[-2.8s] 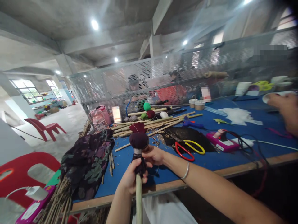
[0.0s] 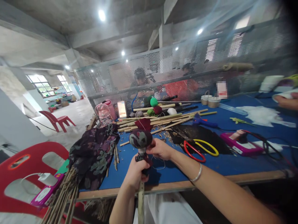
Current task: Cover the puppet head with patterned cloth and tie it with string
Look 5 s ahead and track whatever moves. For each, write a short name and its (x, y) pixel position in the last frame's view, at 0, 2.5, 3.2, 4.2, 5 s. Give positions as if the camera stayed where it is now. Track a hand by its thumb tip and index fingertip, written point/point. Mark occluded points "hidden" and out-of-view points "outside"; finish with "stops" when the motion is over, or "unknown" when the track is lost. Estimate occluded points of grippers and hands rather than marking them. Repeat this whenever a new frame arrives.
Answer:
cloth-covered puppet head on bamboo stick: (142, 158) (135, 163) (137, 154) (135, 149) (142, 152)
thin grey string: (160, 166) (158, 155) (158, 155) (158, 160) (160, 163)
left hand: (148, 164)/(145, 159) (135, 150)/(139, 157) (135, 145)/(141, 149) (135, 140)/(138, 146) (133, 138)/(147, 154)

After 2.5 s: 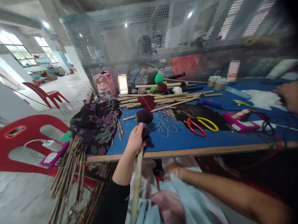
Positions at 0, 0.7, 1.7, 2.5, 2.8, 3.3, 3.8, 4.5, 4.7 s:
cloth-covered puppet head on bamboo stick: (142, 134) (146, 126) (143, 121) (150, 125) (150, 122) (147, 122) (147, 127) (153, 124) (151, 122)
thin grey string: (163, 129) (163, 129) (163, 132) stops
left hand: (144, 122)/(146, 129) (145, 117)/(149, 121) (144, 113)/(145, 119) (142, 111)/(155, 127) (146, 111)/(137, 106) (153, 121)/(149, 117) (151, 127)/(147, 127) (151, 105)/(154, 112) (161, 115)/(157, 119)

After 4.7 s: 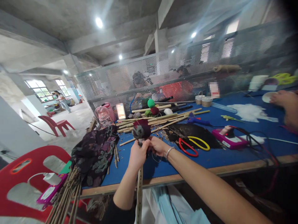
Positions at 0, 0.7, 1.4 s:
cloth-covered puppet head on bamboo stick: (141, 147) (134, 150) (140, 157)
left hand: (149, 140)/(147, 143) (141, 150)/(136, 151) (144, 158)/(143, 161)

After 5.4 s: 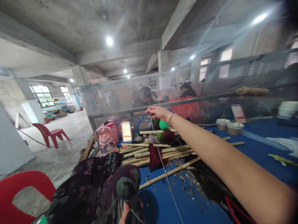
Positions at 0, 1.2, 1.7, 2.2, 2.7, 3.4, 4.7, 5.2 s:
cloth-covered puppet head on bamboo stick: hidden (136, 215) (139, 217) outside outside outside (162, 197) (164, 194)
thin grey string: (165, 171) hidden hidden hidden hidden outside outside (193, 212)

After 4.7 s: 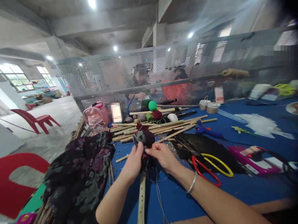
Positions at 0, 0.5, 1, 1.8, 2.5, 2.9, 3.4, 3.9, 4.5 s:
cloth-covered puppet head on bamboo stick: (144, 159) (146, 157) (146, 163) (154, 153) (147, 159) (146, 163) (143, 163) (149, 173) (151, 163)
thin grey string: (157, 180) (163, 162) (167, 177) (169, 185) (167, 187) (167, 188) (162, 191) (166, 197) (172, 198)
right hand: (147, 150)/(158, 154) (155, 146)/(163, 154) (152, 154)/(152, 157) (158, 145)/(157, 146) (152, 152)/(152, 155) (153, 153)/(156, 157) (151, 154)/(155, 155) (156, 166)/(154, 160) (154, 156)/(151, 152)

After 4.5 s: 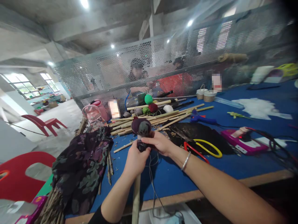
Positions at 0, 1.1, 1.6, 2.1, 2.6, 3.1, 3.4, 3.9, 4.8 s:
cloth-covered puppet head on bamboo stick: (142, 147) (141, 146) (141, 147) (135, 150) (138, 159) (142, 154) (144, 152) (140, 151) (143, 155)
thin grey string: (151, 169) (151, 170) (153, 169) (152, 166) (152, 178) (153, 175) (153, 175) (152, 172) (154, 186)
left hand: (151, 148)/(147, 145) (128, 130)/(134, 131) (149, 149)/(144, 148) (142, 155)/(140, 149) (137, 165)/(139, 163) (140, 129)/(138, 126) (154, 144)/(147, 140) (149, 158)/(143, 159) (143, 165)/(147, 161)
right hand: (143, 141)/(141, 138) (143, 140)/(143, 139) (141, 142)/(141, 141) (141, 141)/(145, 143) (145, 152)/(142, 149) (142, 147)/(141, 139) (142, 145)/(142, 143) (142, 143)/(145, 142) (149, 148)/(144, 148)

